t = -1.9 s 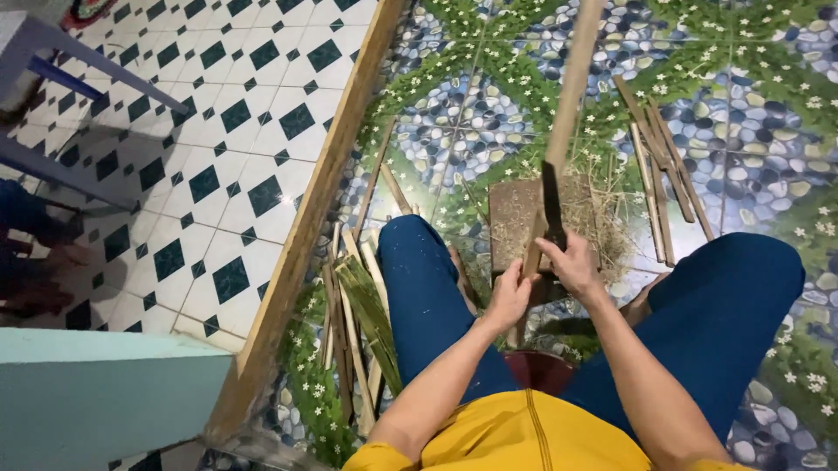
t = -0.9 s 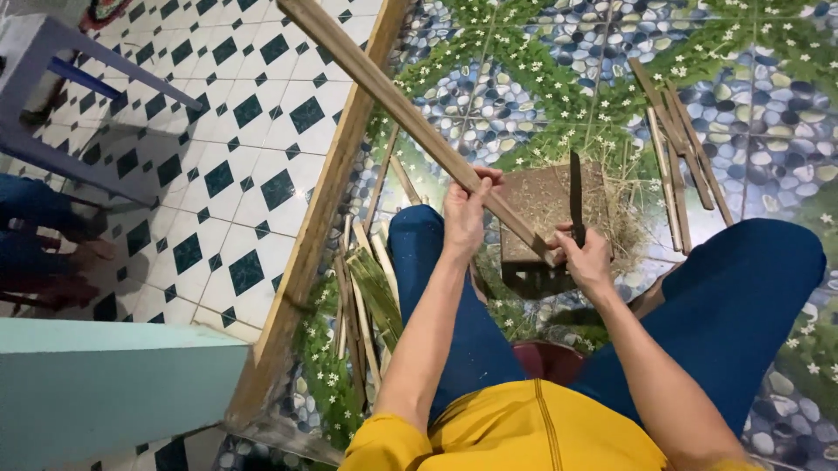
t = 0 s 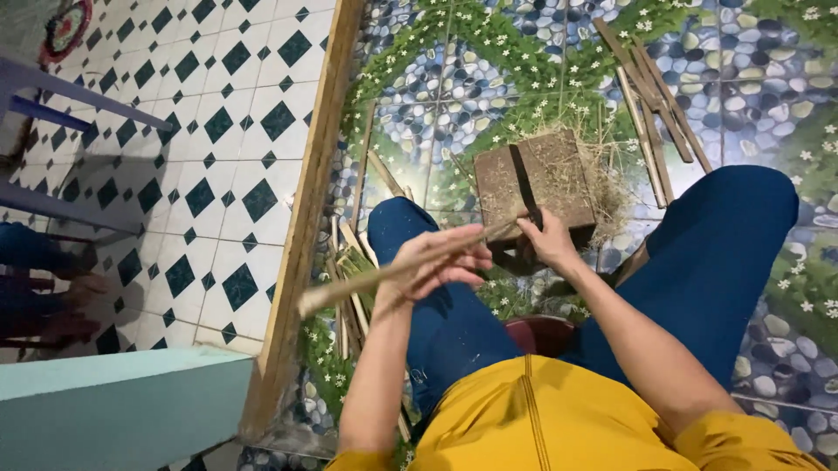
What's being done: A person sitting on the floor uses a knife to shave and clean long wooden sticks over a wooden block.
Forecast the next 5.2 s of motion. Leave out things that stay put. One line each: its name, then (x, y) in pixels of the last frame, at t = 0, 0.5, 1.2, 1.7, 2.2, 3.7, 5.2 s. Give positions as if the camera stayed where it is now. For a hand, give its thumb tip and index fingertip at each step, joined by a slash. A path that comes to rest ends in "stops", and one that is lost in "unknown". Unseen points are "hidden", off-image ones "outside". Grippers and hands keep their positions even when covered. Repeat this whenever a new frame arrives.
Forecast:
long flat bamboo strip: (426, 256) (451, 271) (451, 287) (453, 297) (457, 286) (474, 290) (485, 293)
dark-bladed knife: (525, 187) (501, 220) (482, 226) (491, 224) (525, 192) (495, 248) (559, 153)
left hand: (454, 238)/(482, 233) (461, 244)/(471, 241) (462, 253)/(470, 243) (466, 270)/(476, 253) (466, 253)/(480, 247) (491, 258)/(492, 263) (496, 277)/(494, 268)
right hand: (517, 221)/(518, 219) (519, 235)/(520, 223) (516, 244)/(511, 233) (524, 245)/(522, 235) (547, 219)/(549, 209) (533, 262)/(520, 243) (584, 195)/(584, 182)

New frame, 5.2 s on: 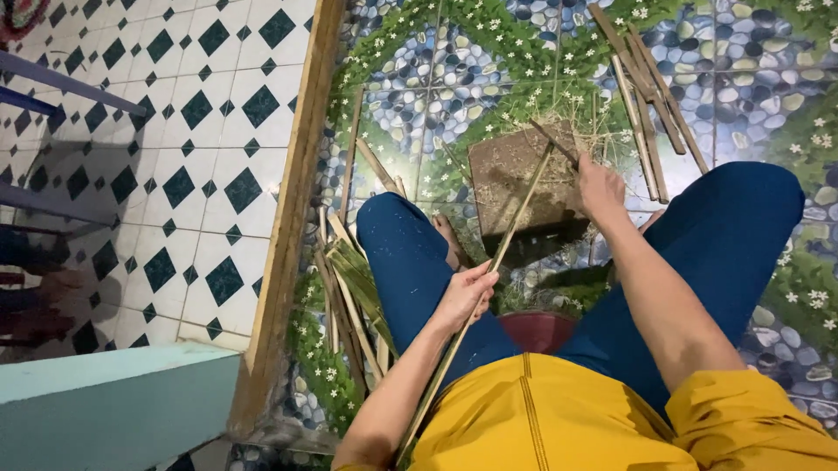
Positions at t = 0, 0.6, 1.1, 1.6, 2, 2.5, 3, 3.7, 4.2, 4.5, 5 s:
long flat bamboo strip: (483, 290) (475, 286) (481, 266) (476, 263) (480, 276) (471, 262) (477, 269) (474, 266) (482, 270) (475, 259) (476, 263)
dark-bladed knife: (558, 145) (513, 204) (567, 151) (511, 192) (552, 149) (492, 210) (561, 138) (511, 188) (584, 141) (543, 176) (517, 197)
left hand: (495, 274)/(492, 264) (486, 256)/(494, 252) (481, 249)/(492, 242) (482, 238)/(485, 226) (487, 254)/(491, 239) (477, 231)/(482, 223) (486, 249)/(496, 230) (478, 239)/(485, 224) (487, 254)/(498, 234) (476, 238)/(484, 221) (480, 240)/(488, 231)
right hand: (582, 189)/(582, 176) (548, 225)/(544, 213) (562, 190)/(584, 166) (544, 223)/(534, 210) (576, 186)/(567, 168) (529, 230)/(522, 215) (572, 173)/(568, 163) (540, 214)/(536, 205) (590, 168)/(592, 161) (566, 213)/(565, 200) (541, 226)/(539, 214)

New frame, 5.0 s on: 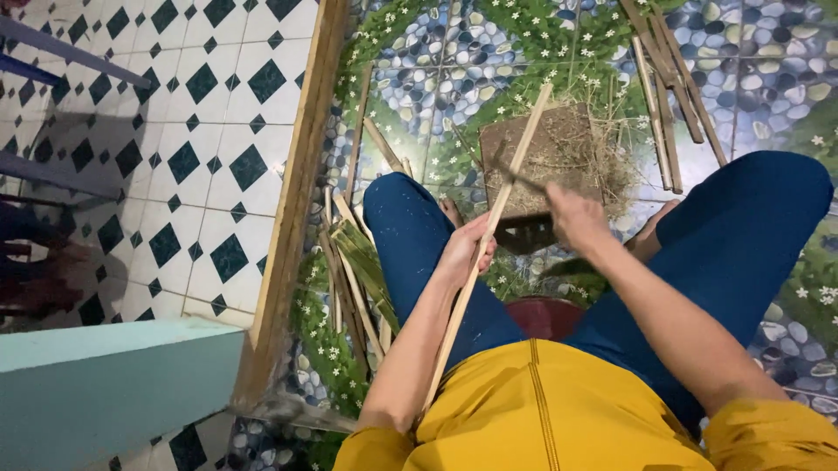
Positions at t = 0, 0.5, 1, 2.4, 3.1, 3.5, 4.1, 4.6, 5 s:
dark-bladed knife: (526, 183) (508, 210) (511, 210) (593, 129) (577, 128) (512, 199) (509, 194) (578, 124) (533, 158)
left hand: (487, 225)/(495, 217) (497, 230)/(491, 221) (498, 235)/(492, 220) (498, 246)/(500, 229) (491, 227)/(503, 209) (491, 218)/(498, 215) (488, 212)/(494, 237) (487, 222)/(489, 253) (488, 217)/(489, 249)
right hand: (549, 213)/(548, 201) (547, 232)/(538, 223) (547, 227)/(530, 210) (607, 173)/(609, 169) (594, 182)/(596, 164) (539, 219)/(534, 209) (541, 219)/(539, 208) (589, 183)/(594, 161) (556, 188)/(558, 183)

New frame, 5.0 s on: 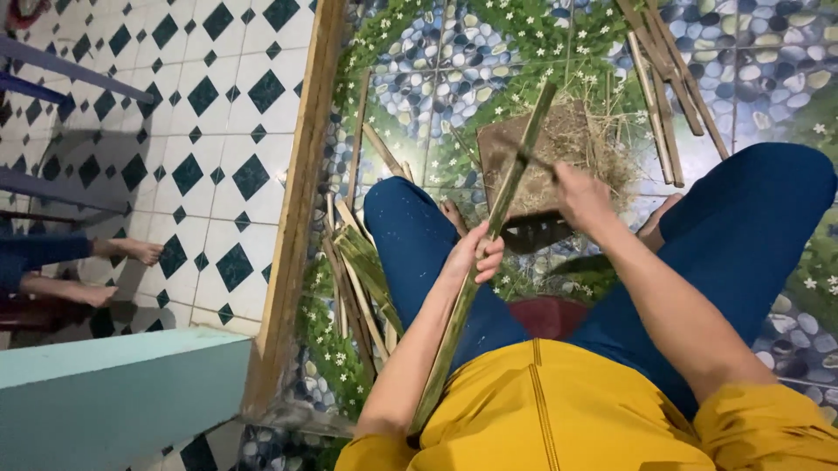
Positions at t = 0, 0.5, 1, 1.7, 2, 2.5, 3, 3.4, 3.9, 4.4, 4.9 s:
dark-bladed knife: (530, 158) (514, 188) (500, 218) (500, 219) (522, 170) (593, 125) (516, 185) (555, 143) (539, 146) (534, 155) (556, 147)
left hand: (487, 218)/(490, 251) (493, 221)/(499, 219) (482, 221)/(489, 218) (482, 227)/(494, 216) (488, 225)/(497, 211) (494, 238)/(503, 225) (485, 216)/(490, 251) (489, 204)/(497, 239) (493, 218)/(506, 243) (496, 214)/(505, 246) (494, 219)/(506, 233)
right hand: (555, 187)/(557, 182) (543, 214)/(535, 190) (541, 232)/(529, 216) (538, 239)/(530, 221) (554, 198)/(551, 183) (604, 157)/(600, 149) (547, 213)/(543, 200) (568, 191)/(574, 170) (573, 181)/(570, 172) (561, 201)/(564, 181) (564, 181)/(576, 175)

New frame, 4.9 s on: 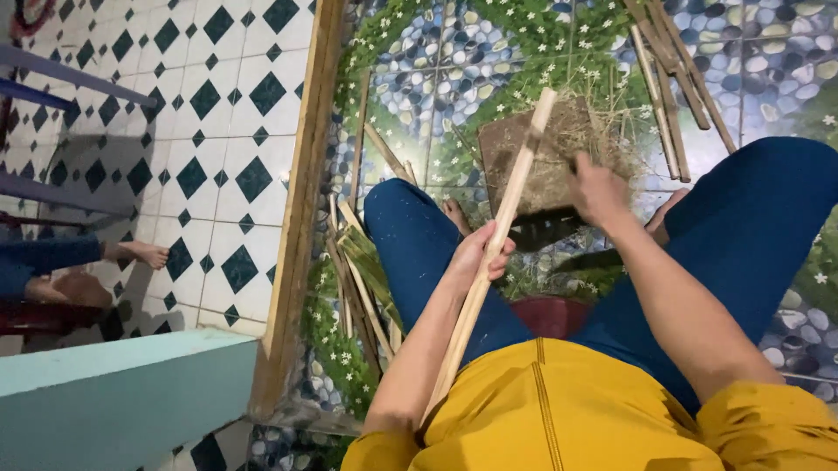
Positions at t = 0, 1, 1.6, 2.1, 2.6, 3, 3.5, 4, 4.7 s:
long flat bamboo strip: (488, 258) (492, 250) (485, 254) (487, 254) (491, 247) (498, 266) (500, 261) (522, 258) (489, 229)
dark-bladed knife: (555, 147) (529, 163) (499, 220) (519, 189) (578, 128) (567, 141) hidden hidden (502, 186)
left hand: (494, 220)/(506, 234) (494, 226)/(508, 225) (487, 239)/(494, 232) (491, 229)/(507, 227) (491, 229)/(505, 227) (512, 247)/(514, 248) (518, 238)/(516, 252) (532, 238)/(529, 243) (504, 203)/(509, 205)
right hand: (565, 180)/(576, 174) (557, 193)/(559, 183) (544, 237)/(534, 219) (559, 213)/(556, 196) (585, 167)/(596, 161) (568, 187)/(573, 177) unknown

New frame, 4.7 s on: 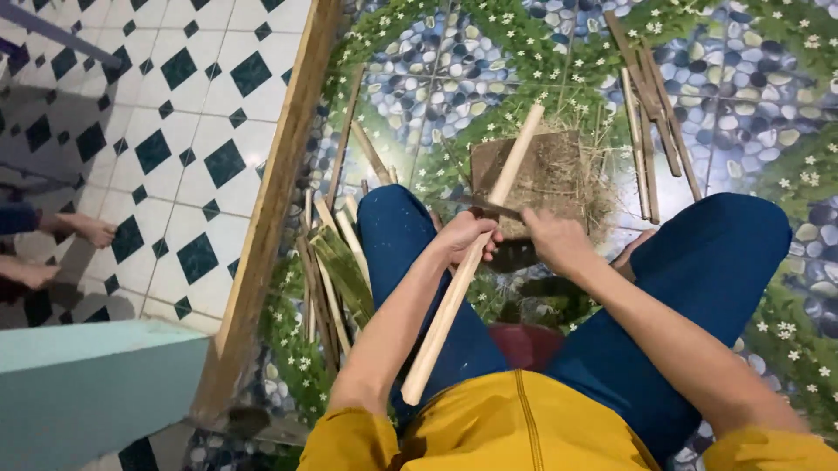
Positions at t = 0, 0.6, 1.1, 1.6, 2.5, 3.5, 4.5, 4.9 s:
long flat bamboo strip: (477, 249) (481, 231) (473, 222) (481, 222) (473, 275) (473, 288) (466, 275) (459, 258)
dark-bladed knife: (495, 208) (500, 200) (498, 191) (498, 190) (559, 146) (541, 160) (538, 173) (520, 191)
left hand: (495, 226)/(499, 228) (498, 216)/(499, 210) (493, 206)/(488, 195) (494, 209)/(495, 193) (472, 284)/(472, 261) (474, 285)/(479, 271) (471, 260)/(478, 255) (465, 234)/(473, 230)
right hand: (536, 225)/(529, 216) (543, 213)/(538, 209) (532, 209)/(532, 203) (531, 209)/(531, 199) (585, 174)/(578, 183) (565, 197)/(562, 193) (556, 212)/(557, 204) (533, 216)/(541, 212)

